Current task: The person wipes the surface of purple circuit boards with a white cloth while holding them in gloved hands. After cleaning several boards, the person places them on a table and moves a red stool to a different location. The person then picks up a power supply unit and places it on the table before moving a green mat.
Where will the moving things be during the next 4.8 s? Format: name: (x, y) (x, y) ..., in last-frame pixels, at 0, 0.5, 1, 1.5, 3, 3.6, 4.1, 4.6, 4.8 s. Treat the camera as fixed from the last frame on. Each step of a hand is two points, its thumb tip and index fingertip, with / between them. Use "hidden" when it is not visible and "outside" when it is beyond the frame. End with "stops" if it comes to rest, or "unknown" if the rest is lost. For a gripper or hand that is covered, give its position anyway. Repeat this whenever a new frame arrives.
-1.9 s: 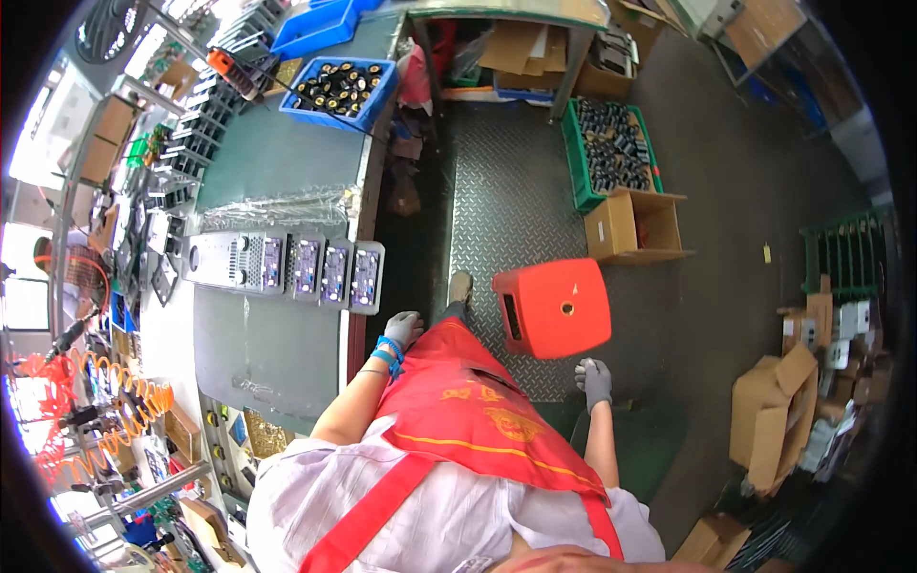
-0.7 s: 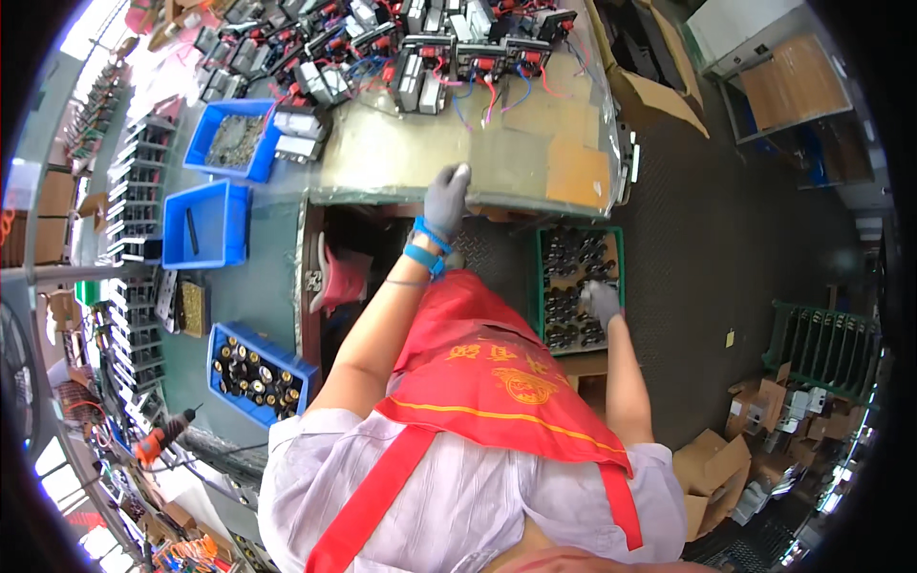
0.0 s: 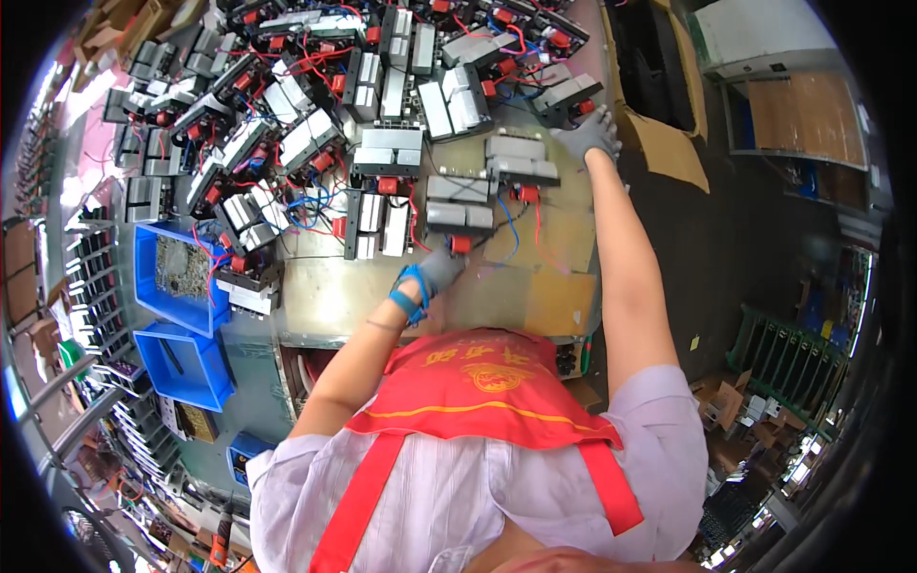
pair of power supply units: (460, 211) (452, 219) (463, 253) (373, 320) (583, 404) outside hidden hidden hidden
power supply unit with wires: (521, 163) (521, 163) (534, 204) (535, 209) (624, 429) outside hidden hidden outside
power supply unit with wires: (567, 100) (593, 199) (560, 265) (580, 271) (614, 448) outside hidden hidden outside
left hand: (466, 264)/(457, 255) (460, 269)/(452, 258) (468, 299)/(456, 291) (328, 275)/(313, 251) (565, 403)/(551, 372) outside unknown
right hand: (556, 129)/(604, 110) (578, 227)/(581, 225) (516, 255)/(511, 253) (560, 245)/(543, 250) (594, 424)/(586, 418) outside unknown

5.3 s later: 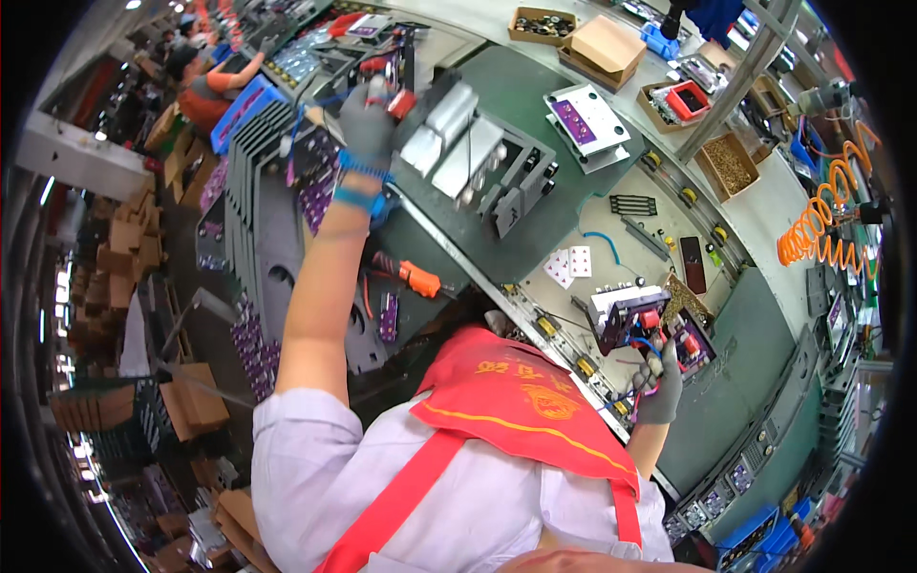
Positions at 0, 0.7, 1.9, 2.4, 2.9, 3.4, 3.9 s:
pair of power supply units: (434, 126) (498, 91) (490, 106) stops
power supply unit with wires: (630, 318) (628, 329) (556, 117) (456, 71) (416, 66) (414, 81) (414, 87)
power supply unit with wires: (689, 345) (658, 382) (627, 160) (619, 137) (658, 326) (673, 389) (691, 410)
left hand: (385, 82)/(391, 92) (484, 100)/(475, 93) (562, 155)/(556, 136) (481, 105)/(465, 83) (423, 80)/(419, 71) (401, 87)/(399, 93) (419, 132)/(431, 123)
right hand: (679, 342)/(661, 341) (657, 377)/(643, 366) (591, 176)/(591, 178) (639, 144)/(624, 134) (672, 324)/(657, 316) (679, 388)/(666, 383) (661, 394)/(659, 405)

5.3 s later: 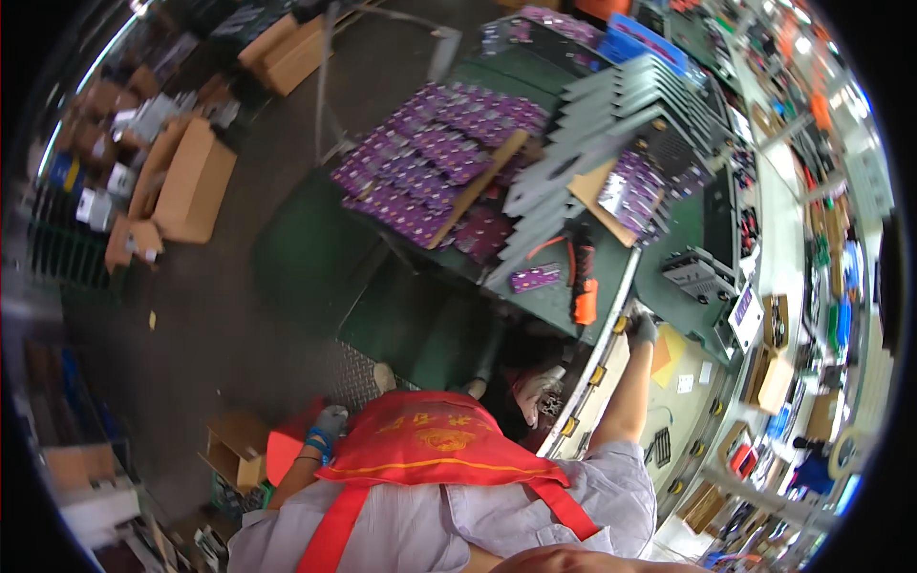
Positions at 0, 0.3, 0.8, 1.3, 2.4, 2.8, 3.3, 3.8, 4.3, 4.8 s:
notched green mat: (308, 255) (308, 255) (308, 255) (308, 255) (272, 254) (300, 156) (649, 366) (655, 441) (640, 433) (640, 430)
left hand: (348, 409)/(349, 413) (322, 453)/(320, 453) (257, 358)/(259, 358) (295, 316)/(293, 319) (198, 335)/(214, 342) (165, 221)/(186, 220) (549, 113)/(553, 130) (696, 300)/(670, 295) (665, 317)/(645, 310) (631, 358)/(636, 349)
right hand: (646, 312)/(642, 312) (601, 361)/(600, 359) (424, 357)/(428, 359) (372, 222)/(384, 218) (318, 246)/(335, 265) (365, 303)/(374, 329) (556, 506)/(539, 489) (556, 536)/(542, 524) (552, 527)/(541, 530) outside

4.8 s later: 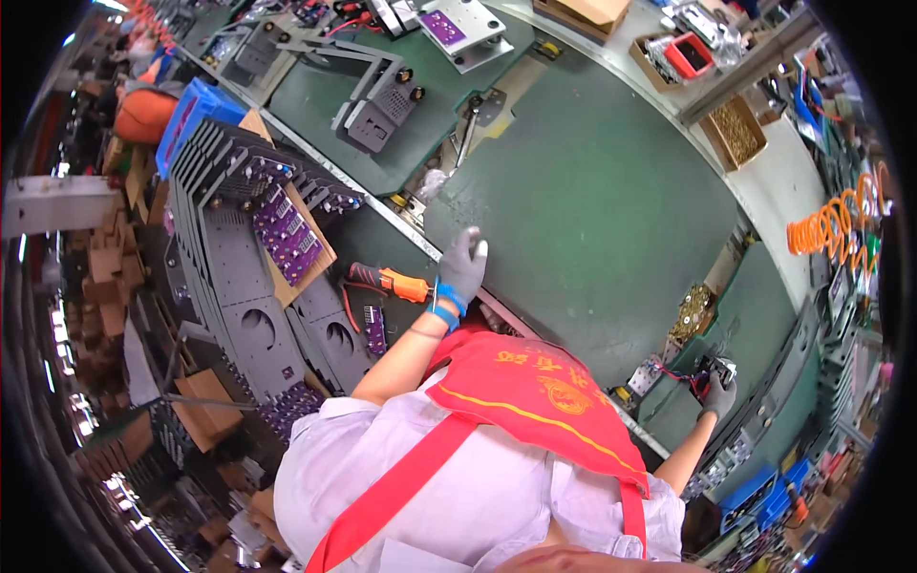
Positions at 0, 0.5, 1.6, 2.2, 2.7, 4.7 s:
power supply unit with wires: (712, 377) (604, 101) (591, 94) stops
gray metal panel: (774, 380) (774, 380) (781, 392) (743, 477) (707, 371) (412, 229)
gray metal panel: hidden hidden hidden (770, 425) (770, 425) (609, 218)
left hand: (481, 244)/(473, 232) (487, 275)/(486, 267) (631, 387)/(629, 378) (729, 424)/(749, 425) (711, 357)/(703, 351) (640, 247)/(648, 235)
right hand: (715, 369)/(728, 367) (595, 109)/(612, 100) (745, 411)/(746, 407) (733, 503)/(731, 493) (720, 400)/(721, 392) (621, 341)/(626, 335)

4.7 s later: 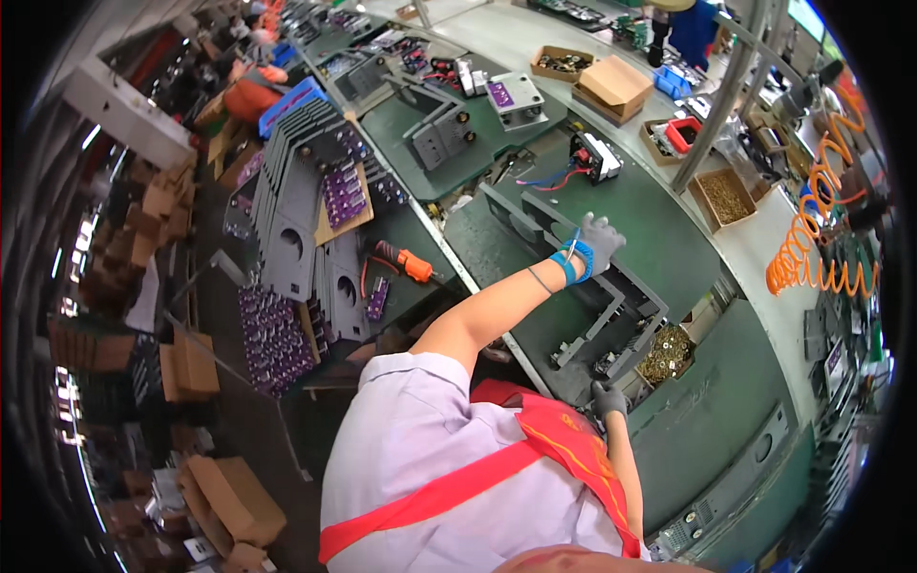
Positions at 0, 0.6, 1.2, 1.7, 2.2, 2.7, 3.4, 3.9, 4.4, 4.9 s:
notched green mat: (587, 258) (554, 225) (486, 171) (496, 155) hidden hidden hidden hidden hidden (503, 135)
notched green mat: (318, 430) (318, 430) (318, 430) (318, 430) (318, 430) (318, 430) (320, 472) (244, 472) (332, 304) (634, 305)
gray metal panel: (605, 279) (482, 162) stops
left hand: (609, 258)/(617, 249) (430, 452)/(429, 451) (423, 486)/(426, 488) (415, 490)/(423, 492) (453, 521)/(462, 519) (387, 516)/(392, 518) (347, 550)/(363, 546) (285, 571)/(298, 564) (205, 429)/(219, 412) (482, 229)/(482, 246)
right hand: (593, 384)/(599, 385) (558, 329)/(564, 341) (521, 242)/(526, 255) (522, 216)/(526, 227) (452, 363)/(461, 366) (357, 403)/(365, 395) (329, 405)/(344, 398) (247, 411)/(267, 419) (532, 400)/(538, 388) (696, 470)/(695, 454)

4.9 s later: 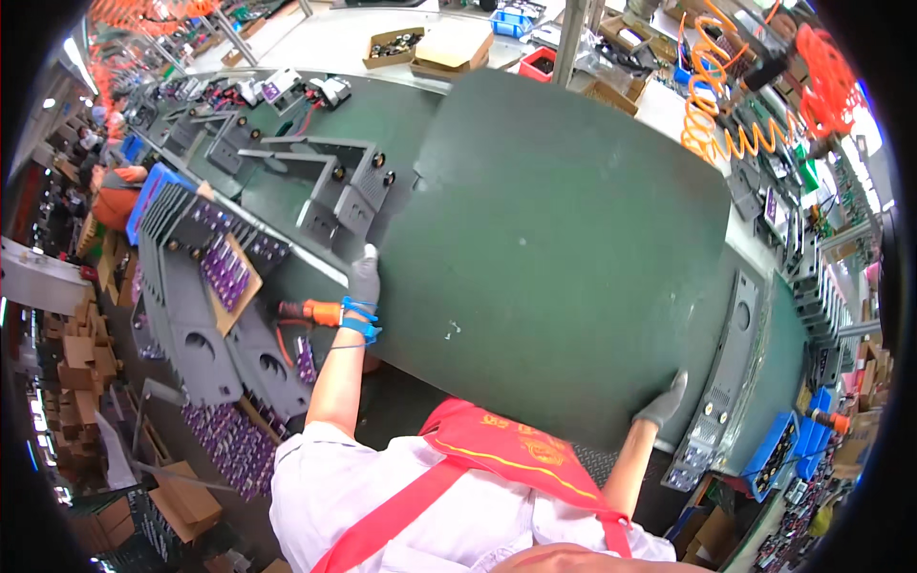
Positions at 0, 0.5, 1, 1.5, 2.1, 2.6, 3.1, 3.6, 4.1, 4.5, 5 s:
notched green mat: (552, 251) (531, 254) (507, 249) (491, 245) (484, 225) stops
gray metal panel: (724, 372) (724, 372) (724, 372) (724, 372) (728, 377) (672, 330) (654, 319) (600, 294) (515, 289) (505, 292) (505, 292)
gray metal panel: hidden hidden hidden hidden hidden (750, 389) (750, 389) (750, 389) (741, 395) (749, 375) (630, 282)
left hand: (369, 246)/(376, 262) (399, 224)/(399, 238) (375, 211)/(375, 228) (388, 202)/(371, 204) (578, 298)/(571, 284) (647, 324)/(671, 308) (638, 292)/(648, 265) (595, 273)/(586, 262) (500, 282)/(511, 242) (651, 292)/(664, 286) (566, 238)/(562, 229)
right hand: (685, 372)/(676, 357) (657, 340)/(646, 338) (616, 330)/(604, 346) (627, 354)/(632, 354) (701, 430)/(706, 424) (728, 418)/(713, 392) (730, 393)/(694, 366) (637, 376)/(644, 366) (690, 458)/(701, 442) (714, 449)/(690, 418) (617, 293)/(593, 302)

